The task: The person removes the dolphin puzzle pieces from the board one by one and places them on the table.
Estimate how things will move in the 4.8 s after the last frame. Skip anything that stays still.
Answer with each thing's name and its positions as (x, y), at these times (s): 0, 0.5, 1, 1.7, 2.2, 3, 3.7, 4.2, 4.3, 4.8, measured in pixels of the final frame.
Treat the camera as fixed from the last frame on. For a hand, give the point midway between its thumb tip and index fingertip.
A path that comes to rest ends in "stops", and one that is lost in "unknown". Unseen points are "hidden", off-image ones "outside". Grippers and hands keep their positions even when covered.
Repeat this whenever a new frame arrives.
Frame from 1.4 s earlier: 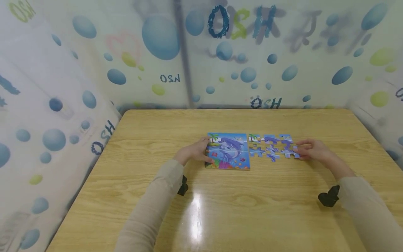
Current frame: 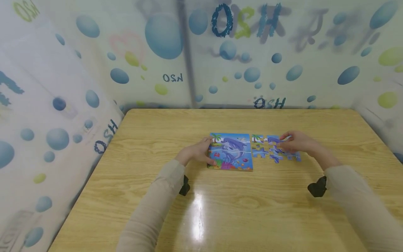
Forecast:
corner puzzle piece with red fish and green coral: (217, 163) (217, 163) (217, 163) (216, 161) (217, 159) (242, 155) (263, 165) (262, 167) stops
right hand: (275, 142) (238, 148) (215, 156) (212, 158) (211, 158) (239, 150) (262, 163) (262, 166) (262, 165) (248, 158)

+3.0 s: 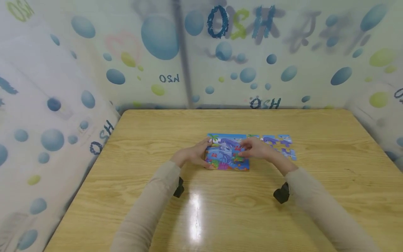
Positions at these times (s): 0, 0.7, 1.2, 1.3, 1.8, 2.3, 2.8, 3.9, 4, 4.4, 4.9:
corner puzzle piece with red fish and green coral: (238, 155) (259, 164) (258, 167) stops
blue puzzle piece with pink coral: (226, 165) (226, 165) (226, 165) (226, 165) (226, 165) (226, 165) (225, 165) (227, 161) (229, 160) (255, 157) (275, 163)
right hand: (235, 150) (258, 163) (258, 165) (258, 165) (244, 158) (224, 159) (223, 162) (224, 160) (227, 159) (251, 155) (271, 161)

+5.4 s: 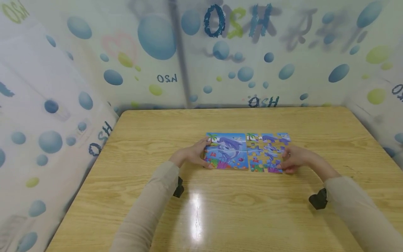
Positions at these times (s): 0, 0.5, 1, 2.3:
right hand: (277, 164) (277, 163) (247, 155) (235, 155)

